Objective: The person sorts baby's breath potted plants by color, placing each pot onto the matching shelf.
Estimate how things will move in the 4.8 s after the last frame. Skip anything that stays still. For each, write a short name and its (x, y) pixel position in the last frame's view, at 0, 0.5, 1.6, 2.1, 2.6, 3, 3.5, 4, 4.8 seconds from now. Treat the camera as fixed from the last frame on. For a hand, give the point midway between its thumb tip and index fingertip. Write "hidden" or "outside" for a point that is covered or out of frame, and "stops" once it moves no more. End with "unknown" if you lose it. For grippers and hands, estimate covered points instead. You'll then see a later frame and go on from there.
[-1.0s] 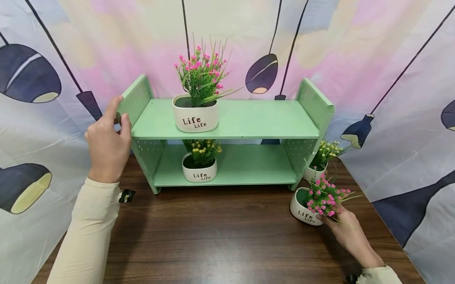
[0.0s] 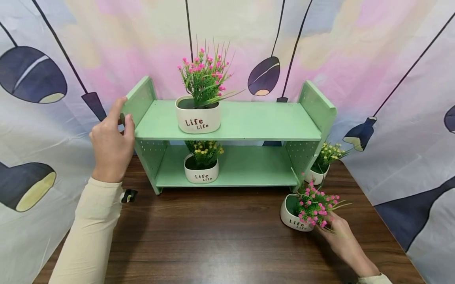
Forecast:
white pot of pink flowers: (304, 209) (303, 204) (301, 160) (297, 134) (289, 112) (281, 104) (275, 103) (273, 102) (271, 102)
right hand: (308, 220) (311, 215) (308, 171) (304, 152) (294, 127) (286, 118) (280, 116) (278, 114) (279, 110)

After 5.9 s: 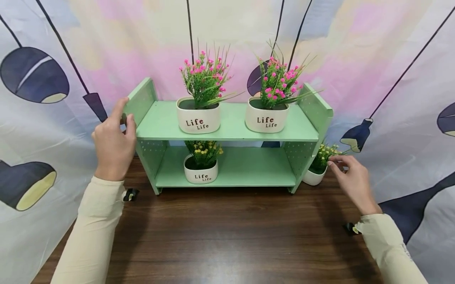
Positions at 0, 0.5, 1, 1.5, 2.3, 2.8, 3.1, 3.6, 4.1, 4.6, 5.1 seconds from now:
white pot of yellow flowers: (318, 167) (318, 167) (317, 167) (318, 176) (312, 202) (294, 212) (282, 210) (275, 209) (275, 209) (269, 206) (265, 206)
right hand: (325, 161) (313, 176) (313, 176) (317, 188) (316, 216) (301, 228) (283, 230) (286, 225) (289, 214) (277, 212) (269, 218)

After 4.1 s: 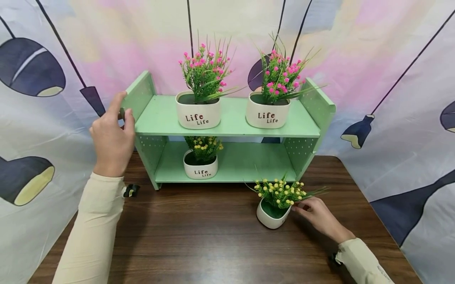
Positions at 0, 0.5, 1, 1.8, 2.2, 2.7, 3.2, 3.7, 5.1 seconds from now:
white pot of yellow flowers: (275, 206) (269, 203) (265, 202) (265, 203) (265, 203) (265, 203) (265, 191) (265, 173) (261, 160)
right hand: (289, 210) (277, 208) (269, 215) (268, 216) (268, 213) (269, 213) (272, 204) (272, 185) (263, 168)

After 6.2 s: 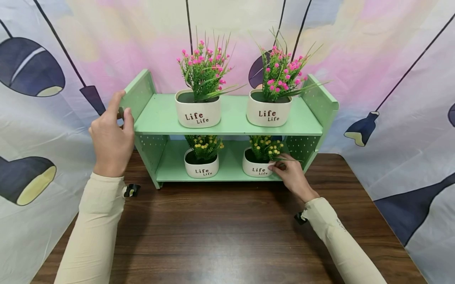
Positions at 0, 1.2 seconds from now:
right hand: (264, 167) (288, 163)

